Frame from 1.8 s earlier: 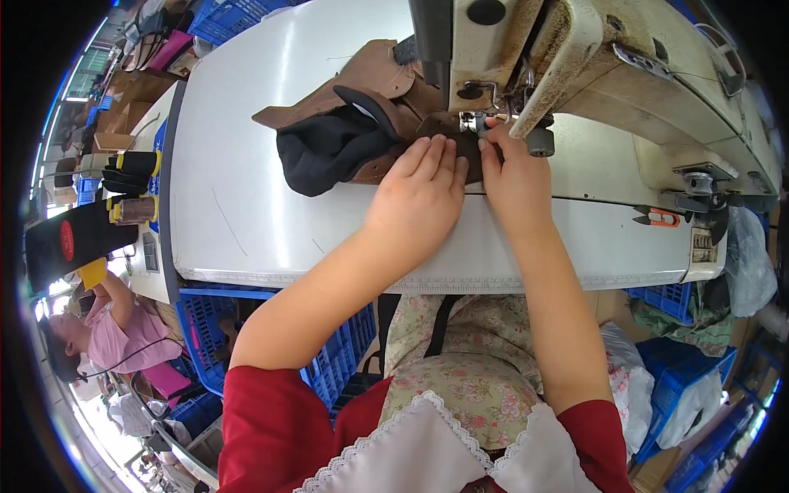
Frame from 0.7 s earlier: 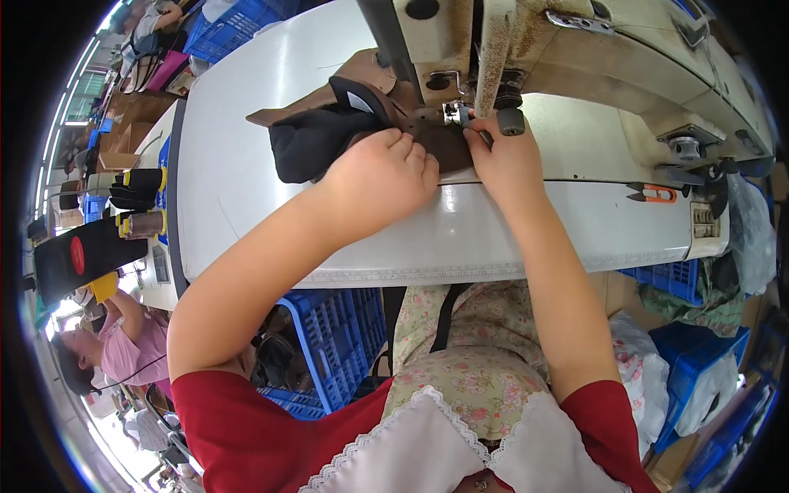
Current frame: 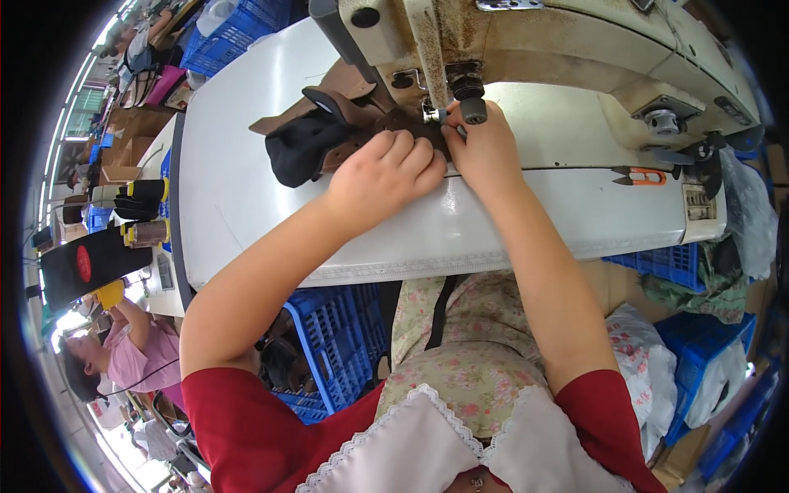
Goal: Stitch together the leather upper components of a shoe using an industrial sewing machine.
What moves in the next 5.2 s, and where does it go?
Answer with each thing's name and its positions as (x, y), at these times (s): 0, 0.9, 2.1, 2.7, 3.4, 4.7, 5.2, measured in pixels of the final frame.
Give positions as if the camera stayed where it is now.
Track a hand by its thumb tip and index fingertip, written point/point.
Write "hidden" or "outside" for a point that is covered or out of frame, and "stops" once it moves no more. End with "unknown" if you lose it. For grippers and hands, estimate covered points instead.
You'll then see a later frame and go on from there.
brown leather shoe upper with black lining: (351, 121) (340, 116) (354, 123) (348, 126) (353, 148) stops
left hand: (406, 179)/(428, 156) (397, 165)/(416, 148) (374, 148)/(361, 127) (388, 142)/(367, 129) (392, 155)/(377, 150) (409, 182)/(414, 148) (411, 184)/(426, 149)
right hand: (449, 130)/(453, 124) (449, 129)/(454, 121) (449, 131)/(453, 120) (449, 129)/(454, 128) (425, 143)/(447, 122) (437, 141)/(448, 117) (459, 144)/(457, 133)

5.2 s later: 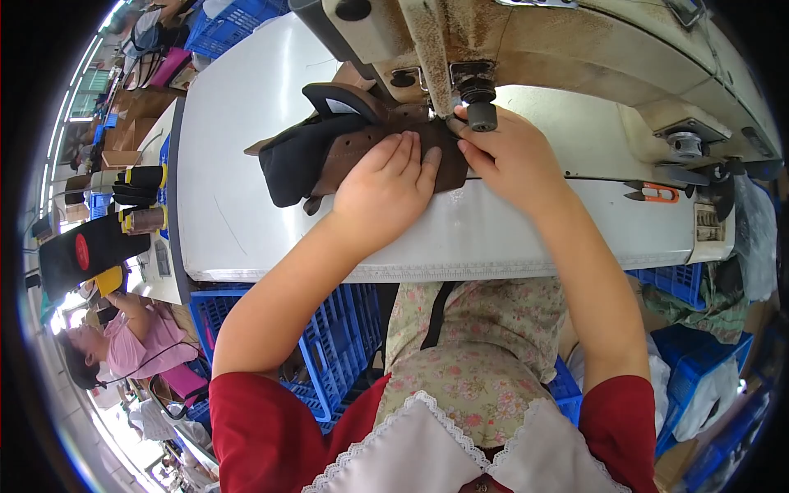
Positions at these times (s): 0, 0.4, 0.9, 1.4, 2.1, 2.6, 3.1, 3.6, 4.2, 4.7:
brown leather shoe upper with black lining: (351, 142) (350, 142) (348, 143) (350, 144) (352, 143) (353, 128) (349, 114) (348, 105) (349, 94) (346, 79)
left hand: (412, 184)/(429, 148) (413, 184)/(430, 147) (414, 182)/(425, 147) (413, 181)/(426, 148) (415, 183)/(428, 147) (422, 174)/(431, 138) (416, 162)/(424, 131) (412, 161)/(421, 140) (407, 152)/(417, 131) (397, 142)/(414, 125)
right hand: (465, 144)/(464, 132) (466, 146)/(458, 128) (465, 148)/(456, 130) (467, 148)/(460, 130) (468, 144)/(472, 138) (471, 138)/(475, 135) (467, 133)/(468, 120) (496, 122)/(465, 107) (502, 124)/(472, 104) (497, 130)/(463, 108)

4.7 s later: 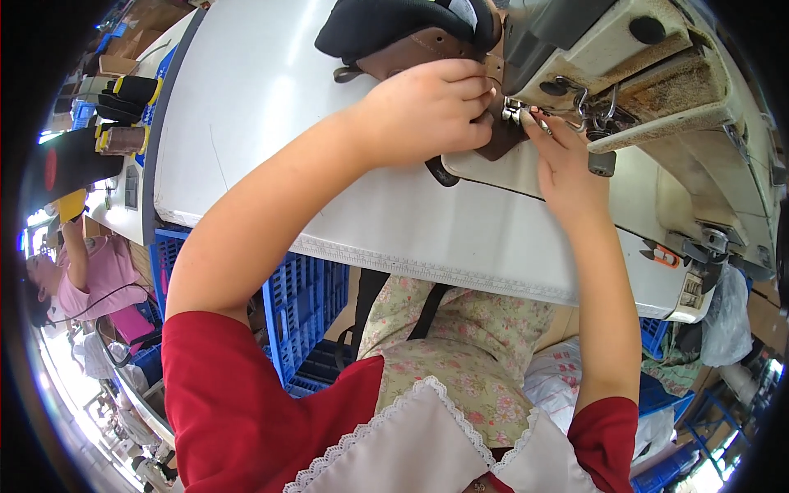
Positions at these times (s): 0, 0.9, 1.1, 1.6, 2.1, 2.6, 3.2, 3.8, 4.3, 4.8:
brown leather shoe upper with black lining: (419, 39) (421, 65) (429, 67) (434, 71) (433, 68) (434, 63) (439, 59) (450, 46) (453, 39) (455, 38)
left hand: (454, 127)/(480, 117) (481, 153)/(493, 125) (469, 151)/(497, 124) (454, 150)/(491, 125) (458, 152)/(492, 128) (459, 152)/(493, 128) (461, 145)/(495, 126) (465, 137)/(489, 122) (471, 138)/(491, 120) (471, 137)/(494, 115)
right hand: (550, 151)/(527, 117) (534, 142)/(520, 121) (539, 144)/(524, 123) stops

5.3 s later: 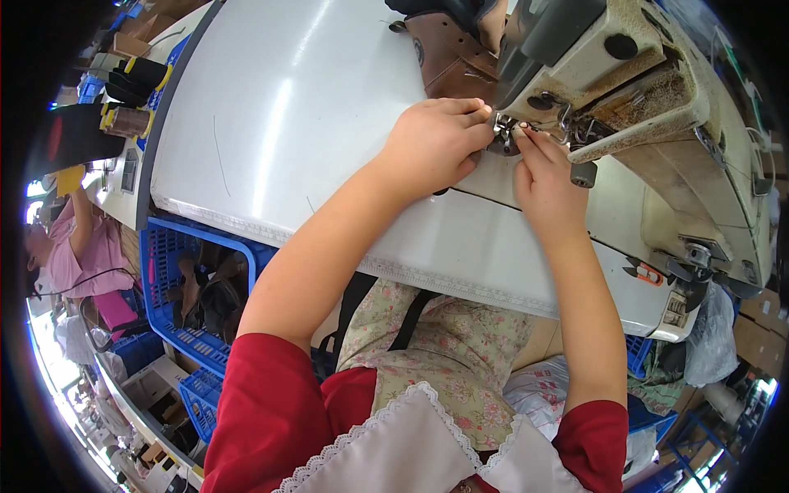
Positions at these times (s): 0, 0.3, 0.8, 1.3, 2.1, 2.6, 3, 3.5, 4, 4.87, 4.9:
brown leather shoe upper with black lining: (456, 53) (458, 55) (458, 53) (454, 51) (430, 41) (426, 34) (419, 37) (415, 34) (421, 39) (372, 70) (365, 85)
orange thread snips: (645, 272) (645, 272) (645, 272) (645, 272) (645, 272) (645, 272) (645, 272) (645, 272) (645, 272) (634, 269) (629, 271)
sewing machine handwheel: hidden hidden hidden hidden (773, 279) (749, 260) (749, 258) (753, 263) (753, 262) (763, 289) (763, 289)
left hand: (464, 149)/(487, 129) (467, 151)/(489, 133) (471, 158)/(485, 140) (468, 159)/(481, 141) (445, 148)/(466, 129) (453, 138)/(465, 128) (445, 142)/(462, 128) (447, 139)/(462, 126) (446, 137)/(463, 122) (428, 134)/(444, 104) (428, 142)/(441, 106)
right hand: (529, 160)/(520, 137) (530, 163)/(522, 138) (527, 163)/(521, 139) (526, 165)/(520, 146) (631, 274)/(634, 261) (761, 262)/(751, 252) (747, 276)/(745, 266) (750, 275)/(751, 268) (742, 274)/(737, 269) (626, 276)/(632, 262) (623, 276)/(628, 264)

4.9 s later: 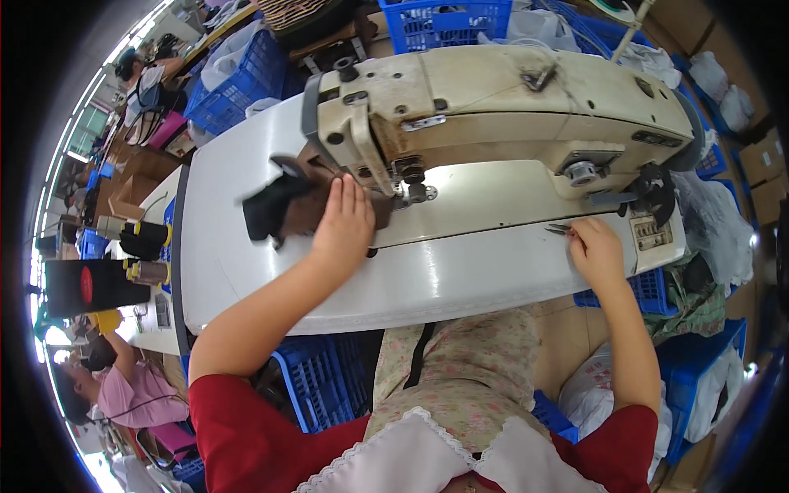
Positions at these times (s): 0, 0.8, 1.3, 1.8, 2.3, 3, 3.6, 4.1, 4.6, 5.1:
brown leather shoe upper with black lining: (304, 205) (319, 208) (311, 206) (271, 219) (269, 222) (267, 220) (210, 274) (236, 294) (243, 298) (244, 307)
orange thread snips: (568, 230) (355, 223) (418, 234) (372, 230) (348, 224) (349, 219) (356, 308) (318, 315) (311, 322) (331, 336)
left hand: (364, 224)/(361, 194) (389, 231)/(385, 196) (373, 228)/(363, 196) (308, 255)/(306, 223) (310, 256)/(307, 226) (304, 256)/(304, 226) (185, 352)/(154, 319) (198, 373)/(168, 327) stops
right hand: (573, 238)/(571, 225) (339, 216)/(383, 155) (414, 200)/(396, 192) (386, 238)/(373, 206) (373, 234)/(352, 205) (367, 226)/(353, 199) (367, 313)/(353, 258) (367, 312)/(325, 271) (371, 319)/(329, 284) (365, 335)/(342, 300)

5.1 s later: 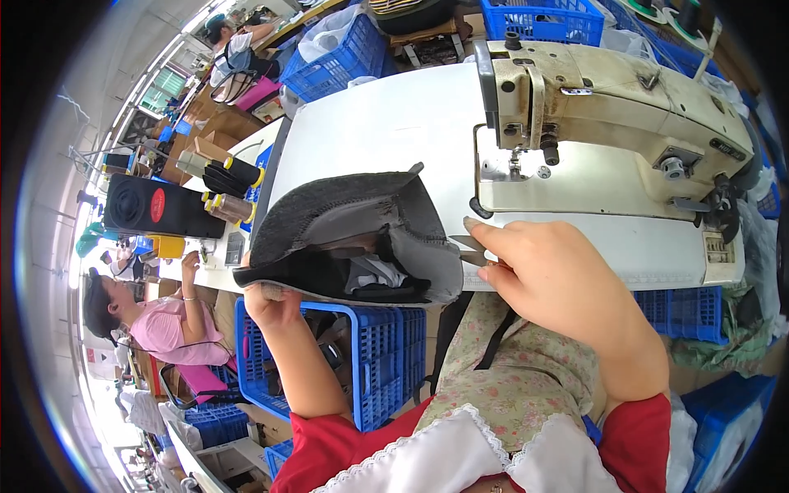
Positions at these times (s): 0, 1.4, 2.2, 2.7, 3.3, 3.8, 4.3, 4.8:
orange thread snips: (481, 253) (697, 243) hidden hidden (712, 249) stops
brown leather shoe upper with black lining: hidden hidden (544, 458) (539, 458) (639, 449) (579, 367) (590, 392) (593, 383)
left hand: (276, 296)/(259, 243) (382, 240)/(374, 224) (489, 221)/(535, 178) (494, 217)/(534, 175) (588, 359)/(597, 327) (544, 332)/(550, 319) (576, 348)/(585, 342) (595, 336)/(597, 333)
right hand: (495, 271)/(480, 235) (682, 235)/(686, 222) (533, 461)/(531, 461) (534, 451)/(531, 453) (642, 479)/outside (633, 424)/(642, 416) (588, 390)/(586, 377) (577, 392)/(570, 383)

